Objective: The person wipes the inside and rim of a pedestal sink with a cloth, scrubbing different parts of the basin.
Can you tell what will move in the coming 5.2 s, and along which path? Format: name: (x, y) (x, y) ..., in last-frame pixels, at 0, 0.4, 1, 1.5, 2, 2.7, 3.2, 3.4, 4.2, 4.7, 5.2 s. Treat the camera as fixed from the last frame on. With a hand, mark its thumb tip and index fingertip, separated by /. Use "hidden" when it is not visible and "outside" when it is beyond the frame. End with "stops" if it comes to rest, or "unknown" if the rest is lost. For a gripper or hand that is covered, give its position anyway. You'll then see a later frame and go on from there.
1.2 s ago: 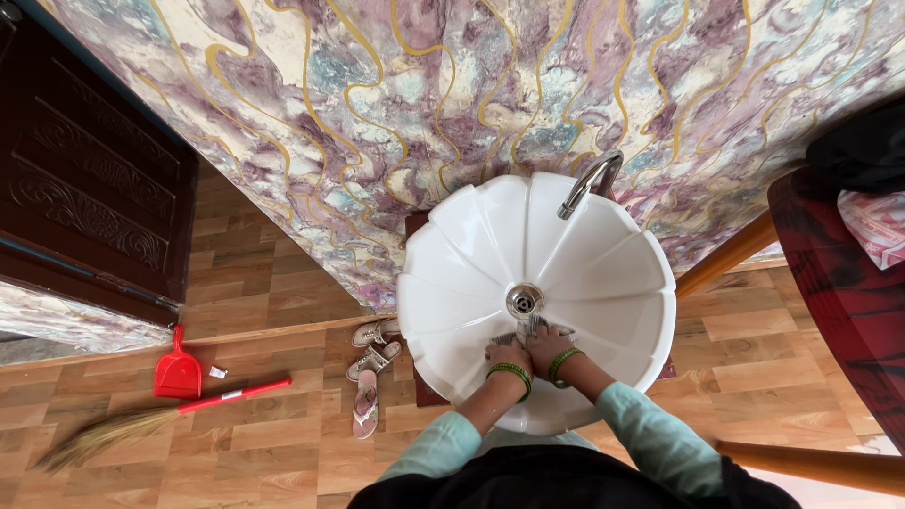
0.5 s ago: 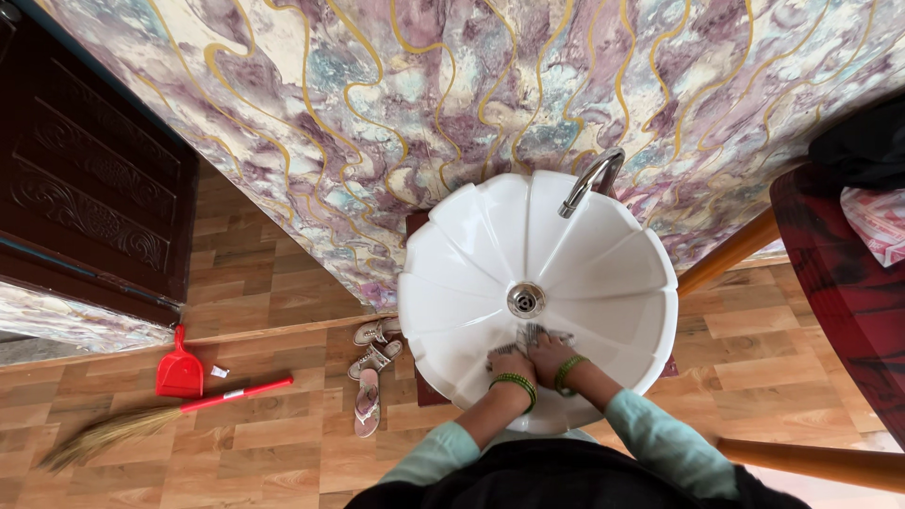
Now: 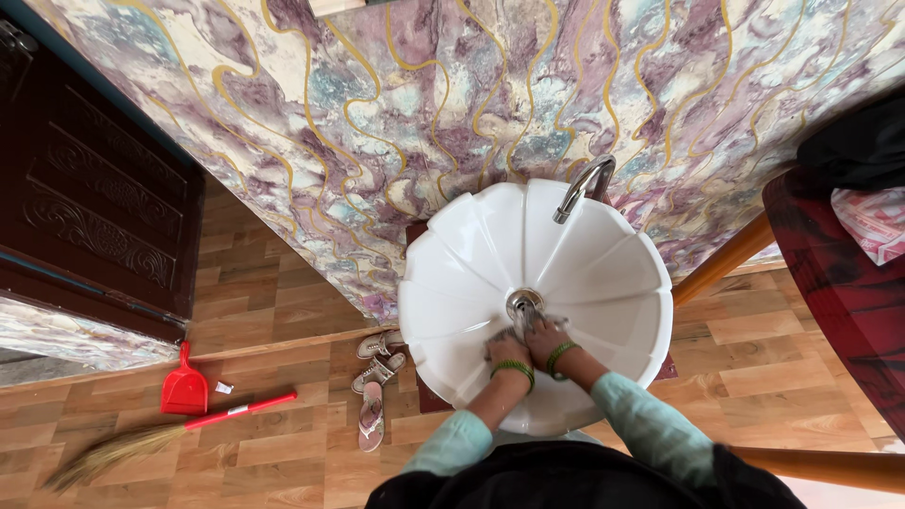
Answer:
grey striped cleaning cloth: (522, 324) (530, 346) (530, 362) (524, 345) (520, 354) (514, 361) (507, 386) (505, 362) (516, 369) (527, 363) (543, 379)
left hand: (520, 360)/(514, 352) (527, 381)/(520, 374) (525, 390)/(524, 392) (523, 381)/(519, 376) (514, 383)/(515, 380) (502, 386)/(506, 382) (490, 407)/(492, 408) (493, 388)/(498, 387) (500, 390)/(499, 384) (531, 388)/(524, 380) (540, 403)/(530, 402)
right hand: (528, 352)/(524, 330) (533, 374)/(535, 357) (542, 393)/(543, 378) (531, 375)/(533, 358) (526, 381)/(534, 365) (520, 381)/(527, 372) (516, 404)/(525, 400) (513, 385)/(520, 373) (524, 386)/(527, 374) (544, 383)/(537, 365) (553, 393)/(549, 377)

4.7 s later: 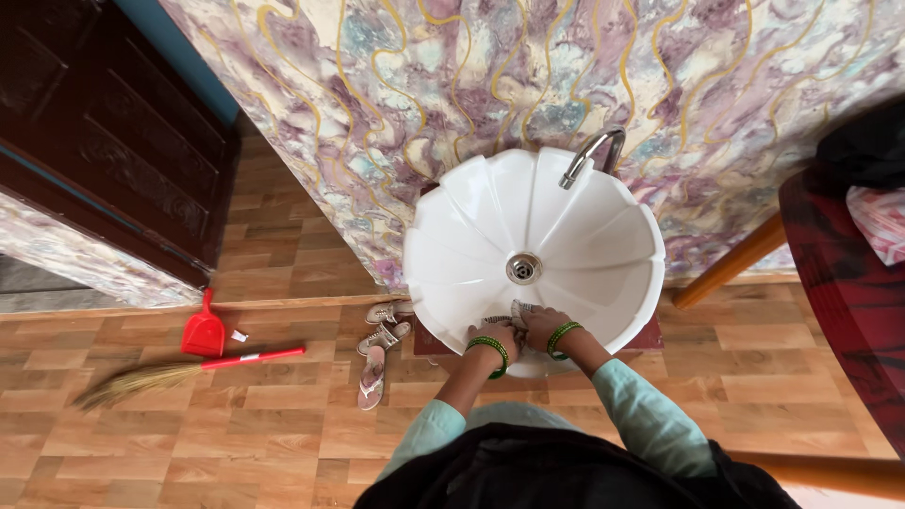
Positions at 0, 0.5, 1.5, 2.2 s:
grey striped cleaning cloth: (516, 317) (528, 331) (519, 304) (520, 311)
left hand: (516, 338)/(512, 333) (522, 351)/(514, 352) (522, 344)/(521, 328) (525, 340)/(519, 338)

